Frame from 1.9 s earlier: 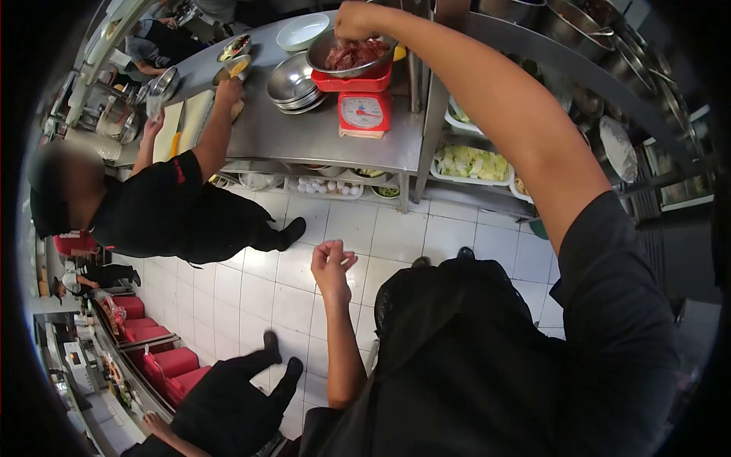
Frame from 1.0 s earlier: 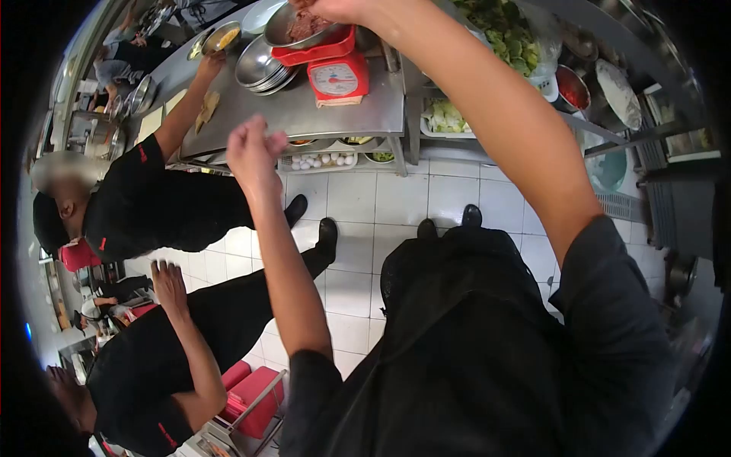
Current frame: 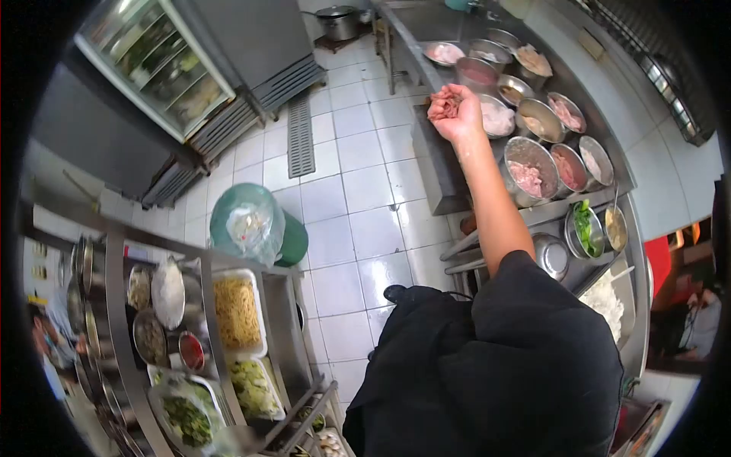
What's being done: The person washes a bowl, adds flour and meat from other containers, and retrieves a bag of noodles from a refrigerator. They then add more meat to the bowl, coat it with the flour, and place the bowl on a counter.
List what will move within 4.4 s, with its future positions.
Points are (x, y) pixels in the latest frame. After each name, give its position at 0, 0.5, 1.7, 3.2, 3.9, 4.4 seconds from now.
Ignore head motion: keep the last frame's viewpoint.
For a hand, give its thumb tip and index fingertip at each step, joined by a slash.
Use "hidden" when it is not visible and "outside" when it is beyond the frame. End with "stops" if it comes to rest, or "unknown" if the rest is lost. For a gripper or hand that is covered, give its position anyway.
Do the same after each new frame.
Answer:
steel mixing bowl: hidden hidden (225, 341) (267, 135) (256, 161) (305, 131)
portion of sliced red meat: hidden hidden (223, 341) (262, 144) (253, 175) (302, 141)
small handful of red meat: (450, 106) (490, 68) hidden hidden hidden hidden
left hand: (238, 417)/(240, 415) (270, 397)/(269, 393) (232, 372)/(230, 376) (256, 150)/(250, 156) (247, 178)/(242, 186) (292, 146)/(284, 149)
right hand: (451, 86)/(448, 91) (501, 61)/(496, 61) (189, 292)/(190, 289) (260, 143)/(252, 133) (247, 172)/(241, 168) (304, 128)/(296, 121)

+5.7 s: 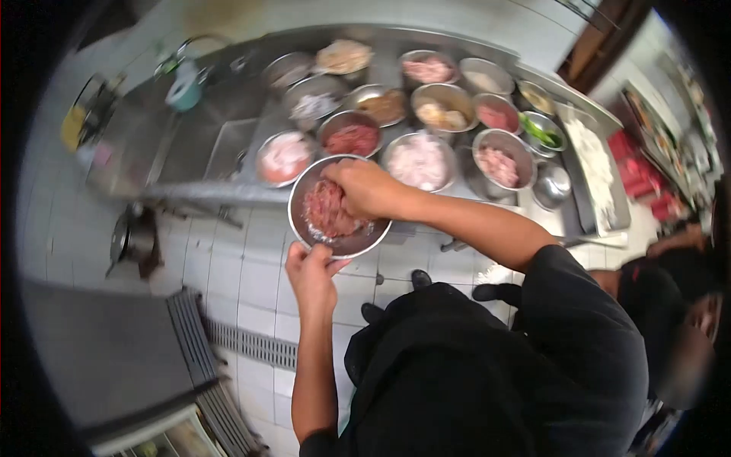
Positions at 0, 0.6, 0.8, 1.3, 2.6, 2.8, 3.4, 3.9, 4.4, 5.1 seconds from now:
steel mixing bowl: (339, 208) (478, 142) (494, 145) (528, 139) (620, 233) (630, 272) (635, 370) (647, 372) (663, 374) (676, 356)
portion of sliced red meat: (329, 209) (457, 152) (474, 154) (517, 145) (619, 230) (627, 268) (637, 366) (653, 371) (662, 374) (675, 356)
left hand: (327, 249)/(322, 249) (459, 167)/(455, 166) (475, 165)/(469, 164) (509, 144)/(504, 141) (608, 218)/(608, 215) (623, 254)/(625, 251) (637, 353)/(641, 350) (649, 358)/(652, 355) (667, 360)/(669, 357) (661, 291)/(661, 290)
right hand: (349, 202)/(332, 178) (468, 155)/(454, 132) (482, 147)/(471, 130) (518, 133)/(515, 122) (622, 244)/(625, 235) (631, 277)/(634, 276) (633, 368)/(636, 371) (651, 379)/(653, 381) (655, 388)/(653, 391) (672, 364)/(671, 367)

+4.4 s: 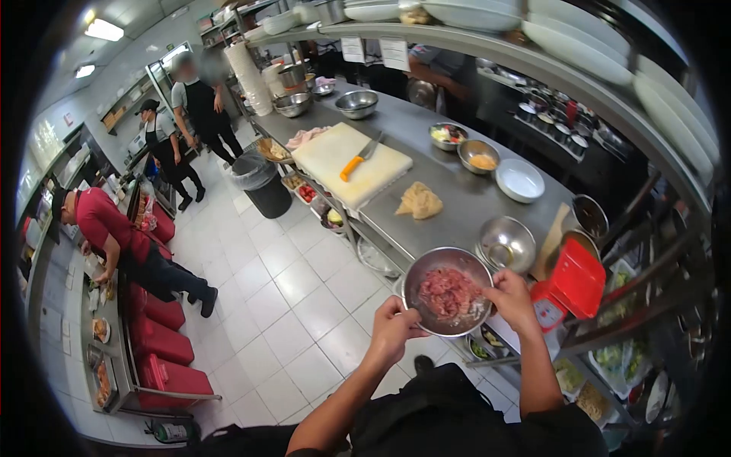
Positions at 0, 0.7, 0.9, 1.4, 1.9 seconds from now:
steel mixing bowl: (448, 291) (318, 160) (301, 151) (304, 128) (320, 108)
portion of sliced red meat: (449, 294) (320, 164) (302, 155) (304, 131) (319, 111)
left hand: (417, 314)/(408, 312) (261, 310)/(260, 313) (241, 297)/(240, 296) (235, 201)/(231, 203) (243, 167)/(241, 171)
right hand: (486, 291)/(491, 285) (339, 164)/(345, 161) (317, 156)/(323, 155) (313, 134)/(320, 134) (323, 113)/(327, 115)

